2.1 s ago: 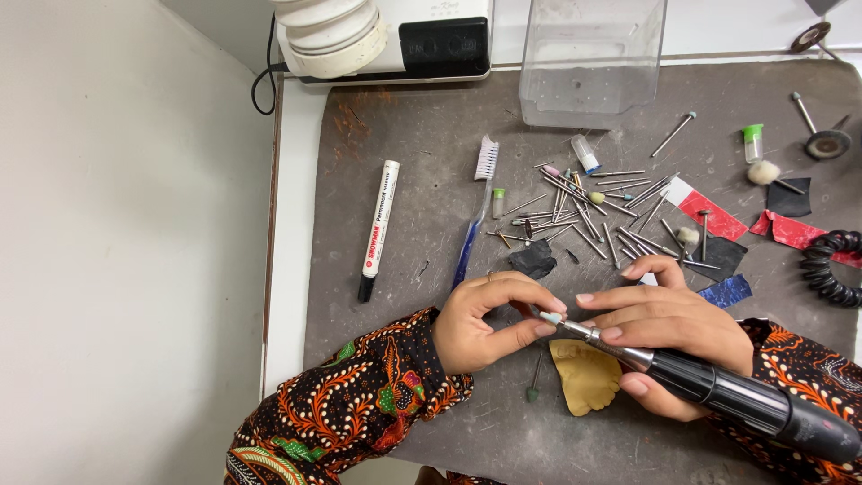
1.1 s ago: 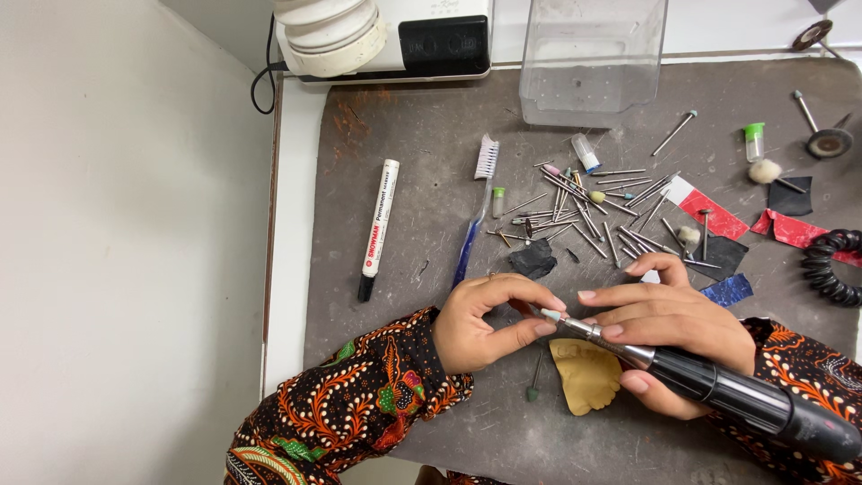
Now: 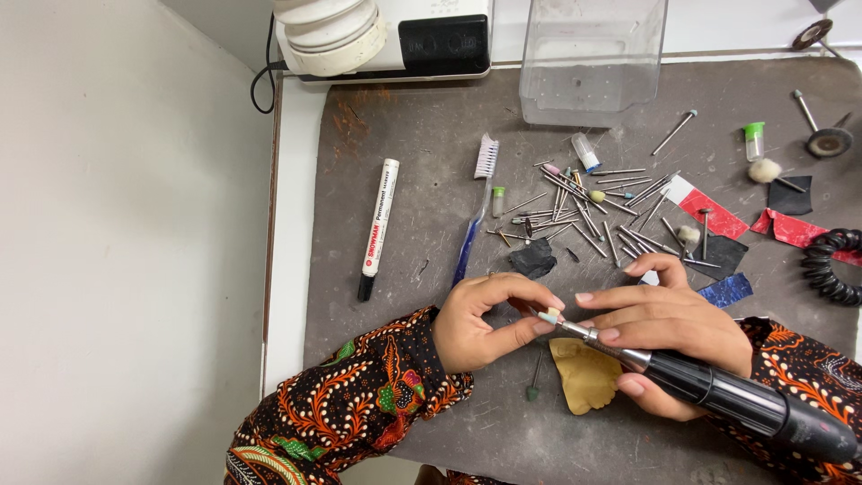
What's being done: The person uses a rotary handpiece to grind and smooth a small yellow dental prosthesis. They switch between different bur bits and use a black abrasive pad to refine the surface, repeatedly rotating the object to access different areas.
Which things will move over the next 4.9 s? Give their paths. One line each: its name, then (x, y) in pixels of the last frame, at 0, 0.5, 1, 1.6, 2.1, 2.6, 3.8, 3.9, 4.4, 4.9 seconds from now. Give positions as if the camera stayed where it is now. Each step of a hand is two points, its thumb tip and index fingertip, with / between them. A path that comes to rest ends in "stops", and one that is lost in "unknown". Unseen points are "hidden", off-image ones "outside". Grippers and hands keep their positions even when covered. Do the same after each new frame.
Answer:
black rotary handpiece: (710, 388) (713, 385) (712, 387) (723, 363) (730, 334) (729, 335) (727, 336) (728, 335) (726, 333) (721, 337)
small tooth-colored dental prosthesis: (552, 314) (552, 317) (554, 316) (555, 319) (567, 346) (565, 350) (564, 352) (564, 347) (556, 357) (556, 363)
yellow dental cast: (586, 373) (586, 373) (586, 373) (586, 373) (586, 373) (591, 376) (589, 374) (584, 359) (581, 346) (582, 338)
left hand: (546, 329)/(553, 306) (548, 331)/(556, 308) (548, 331)/(556, 308) (550, 333)/(557, 311) (567, 361)/(564, 340) (570, 371)/(561, 341) (566, 369)/(562, 334) (568, 363)/(563, 328) (564, 362)/(561, 336) (560, 355)/(554, 349)
right hand: (624, 377)/(608, 337) (623, 377)/(609, 337) (626, 377)/(609, 338) (636, 346)/(629, 306) (648, 315)/(644, 273) (650, 317)/(642, 273) (647, 318)/(641, 275) (646, 316)/(641, 274) (643, 312)/(641, 275) (641, 323)/(640, 280)

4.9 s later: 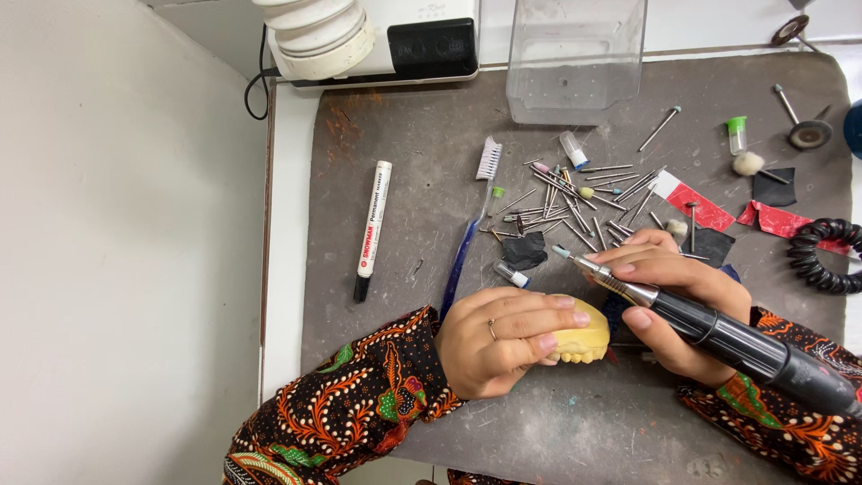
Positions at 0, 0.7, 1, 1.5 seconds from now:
black rotary handpiece: (710, 329) (680, 353) (679, 354) (687, 348)
small tooth-colored dental prosthesis: (550, 357) (535, 339) (535, 326) (539, 309)
yellow dental cast: (574, 331) (561, 320) (562, 311) (575, 321)
left hand: (554, 351)/(547, 342) (550, 342)/(531, 321) (548, 338)/(532, 307) (547, 317)/(538, 296)
right hand: (632, 317)/(630, 275) (593, 352)/(610, 316) (595, 335)/(607, 310) (605, 309)/(612, 295)

